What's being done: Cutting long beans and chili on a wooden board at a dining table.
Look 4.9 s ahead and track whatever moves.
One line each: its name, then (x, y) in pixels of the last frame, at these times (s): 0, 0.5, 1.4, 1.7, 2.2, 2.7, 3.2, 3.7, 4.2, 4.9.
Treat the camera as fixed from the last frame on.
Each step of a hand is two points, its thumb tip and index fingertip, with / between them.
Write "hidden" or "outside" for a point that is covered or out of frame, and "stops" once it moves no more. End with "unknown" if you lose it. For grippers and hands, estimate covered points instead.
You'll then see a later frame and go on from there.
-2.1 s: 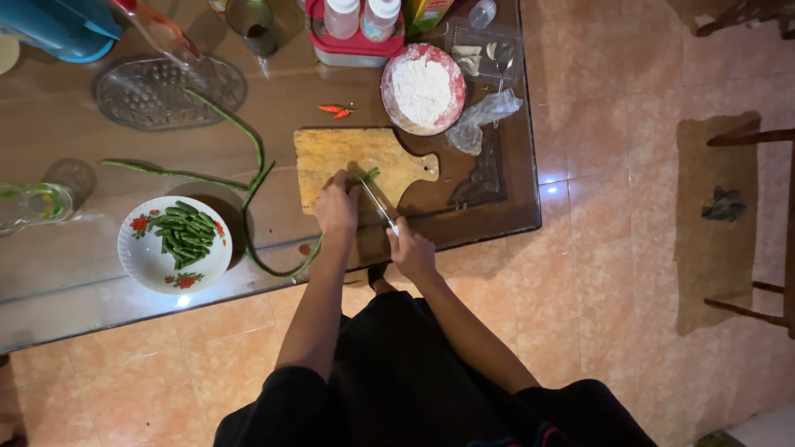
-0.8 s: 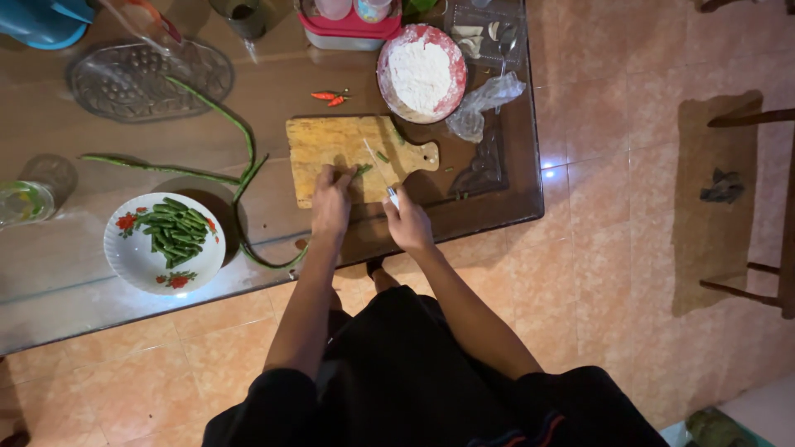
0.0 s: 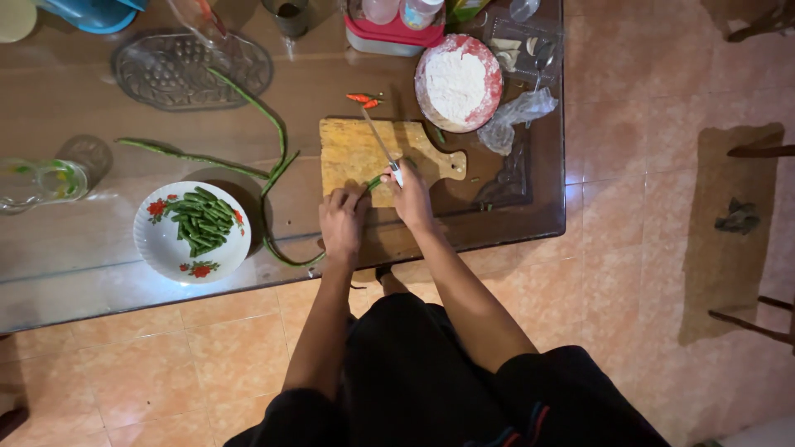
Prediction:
white-handled kitchen knife: (385, 151) (397, 203) (390, 210) (390, 207) (396, 200) (394, 197) (395, 194) (393, 203) (392, 198) (382, 196)
green long beans: (298, 263) (297, 265) (297, 266) (294, 266) (292, 254) (292, 250) (289, 247) (277, 240) (279, 240) (278, 234)
left hand: (366, 199)/(362, 185) (366, 195)/(363, 190) (364, 199)/(360, 191) (365, 198)/(361, 194) (368, 179)/(359, 174) (375, 192)/(358, 166) (357, 203)/(349, 189) (348, 198)/(351, 185) (348, 198)/(351, 184) (349, 186)/(350, 178)
right hand: (382, 175)/(391, 168) (398, 221)/(405, 220) (393, 227)/(402, 217) (397, 227)/(410, 218) (399, 218)/(409, 209) (396, 216)/(406, 211) (397, 215)/(410, 208) (397, 220)/(406, 214) (395, 217)/(407, 213) (390, 215)/(403, 212)

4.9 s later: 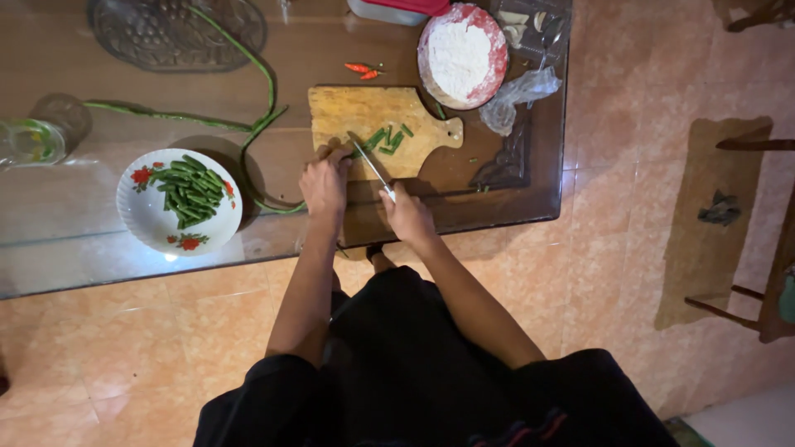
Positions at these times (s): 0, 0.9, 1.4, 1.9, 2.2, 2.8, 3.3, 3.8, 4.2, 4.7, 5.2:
white-handled kitchen knife: (378, 174) (391, 174) (388, 172) (387, 170) (388, 176) (382, 166) (379, 157) (370, 173) (372, 172) (373, 175) (392, 179)
green long beans: (271, 209) (279, 192) (284, 195) (284, 193) (285, 196) (282, 193) (282, 196) (281, 196) (283, 197) (283, 199) (290, 183)
left hand: (346, 162)/(347, 153) (363, 148)/(354, 140) (354, 167)/(347, 154) (353, 163)/(351, 156) (350, 163)/(348, 158) (347, 152)/(342, 147) (348, 152)/(345, 146) (344, 155)/(340, 146) (347, 156)/(337, 157) (343, 161)/(337, 160) (363, 154)/(353, 148)
right hand: (385, 194)/(399, 192) (393, 191)/(404, 186) (391, 192)/(403, 192) (395, 188)/(408, 180) (389, 193)/(400, 200) (389, 187)/(395, 179) (389, 178)/(397, 162) (379, 189)/(387, 179) (382, 189)/(388, 175) (384, 195)/(393, 184) (397, 199)/(408, 186)

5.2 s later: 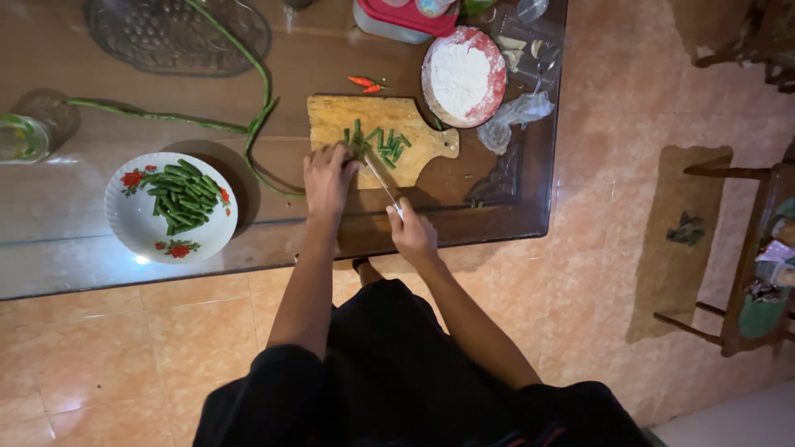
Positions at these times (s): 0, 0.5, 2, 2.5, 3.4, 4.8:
green long beans: (283, 190) (281, 187) (276, 176) (280, 177) (280, 162) (284, 155)
left hand: (360, 164)/(349, 157) (352, 195)/(326, 171) (343, 174)/(340, 169) (346, 170)/(343, 164) (340, 180)/(332, 168) (351, 172)/(347, 161)

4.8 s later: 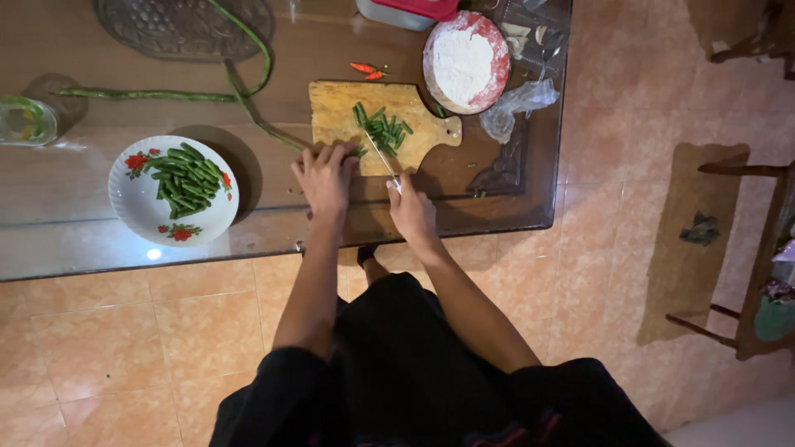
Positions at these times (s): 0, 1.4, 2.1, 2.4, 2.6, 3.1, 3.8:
white-handled kitchen knife: (386, 165) (370, 181) (373, 176) (368, 173) (364, 164) (392, 171) (372, 182)
green long beans: (286, 140) (275, 135) (275, 135) (275, 135) (274, 133) (281, 127) (278, 126)
left hand: (352, 158)/(348, 148) (340, 160)/(338, 152) (342, 158)/(337, 150) (342, 158)/(337, 150) (342, 159)/(336, 151) (356, 146)/(350, 126) (344, 153)/(338, 142)
right hand: (388, 186)/(399, 178) (375, 197)/(386, 193) (378, 193)/(388, 189) (376, 193)/(386, 190) (373, 192)/(386, 179) (392, 190)/(403, 180) (374, 199)/(384, 190)

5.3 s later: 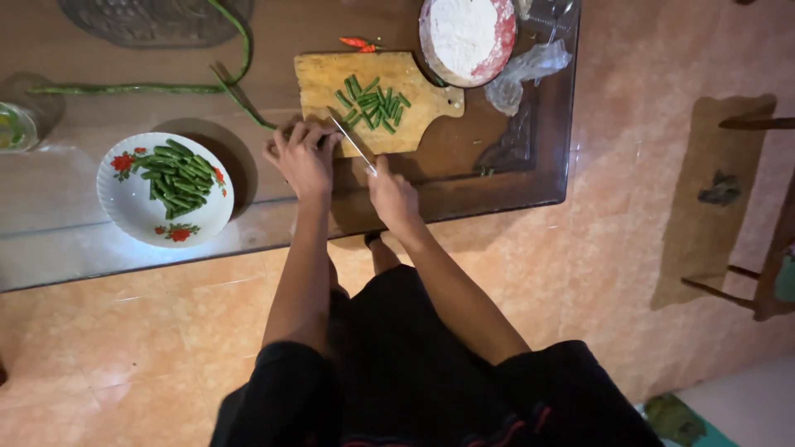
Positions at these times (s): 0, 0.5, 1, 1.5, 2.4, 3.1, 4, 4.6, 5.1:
white-handled kitchen knife: (358, 149) (387, 162) (366, 165) (355, 147) (357, 166) (347, 159) (404, 150) (388, 151) (374, 165)
green long beans: (268, 125) (287, 122) (283, 123) (274, 120) (273, 116) (278, 132) (305, 135) (299, 146) (299, 148)
left hand: (338, 137)/(329, 133) (357, 123)/(342, 116) (327, 138)/(316, 123) (339, 134)/(331, 134) (322, 144)/(315, 129) (322, 135)/(315, 129) (350, 126)/(337, 110) (325, 136)/(323, 130) (342, 133)/(339, 127)
right hand: (368, 174)/(381, 153) (384, 180)/(399, 168) (368, 185)/(381, 174) (361, 176)/(375, 164) (356, 187)/(368, 180) (350, 182)/(363, 179) (401, 167)/(415, 159) (392, 173)/(403, 168) (378, 181)/(391, 172)

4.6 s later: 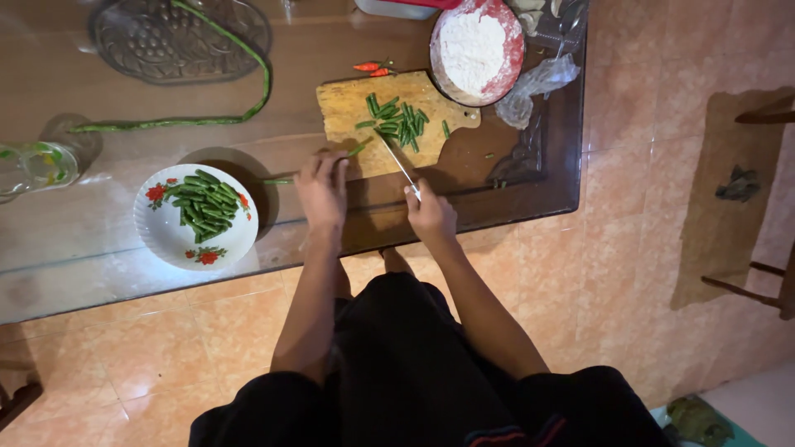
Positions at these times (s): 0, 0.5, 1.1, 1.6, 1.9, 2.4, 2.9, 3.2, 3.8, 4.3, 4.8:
white-handled kitchen knife: (402, 170) (389, 184) (372, 165) (385, 193) (380, 194) (385, 168) (384, 191) (381, 188) (374, 188) (378, 190) (371, 164)
green long beans: (319, 171) (318, 172) (315, 174) (318, 176) (318, 172) (320, 174) (335, 168) (338, 161) (333, 169) (336, 164) (338, 163)
left hand: (343, 161)/(341, 155) (358, 156)/(356, 151) (357, 162)/(353, 160) (347, 175)/(334, 165) (345, 173)/(344, 165) (351, 168)/(348, 161) (354, 173)/(342, 160) (351, 161)/(345, 159) (342, 170)/(333, 162) (351, 164)/(343, 164) (349, 167)/(343, 161)
right hand: (407, 191)/(417, 185) (394, 199)/(406, 190) (383, 194)/(395, 183) (389, 208)/(398, 198) (386, 211)/(397, 201) (392, 189)/(403, 184) (390, 209)/(401, 196) (387, 202)/(399, 201) (380, 206)/(392, 191) (384, 208)/(394, 204) (380, 186)/(394, 168)

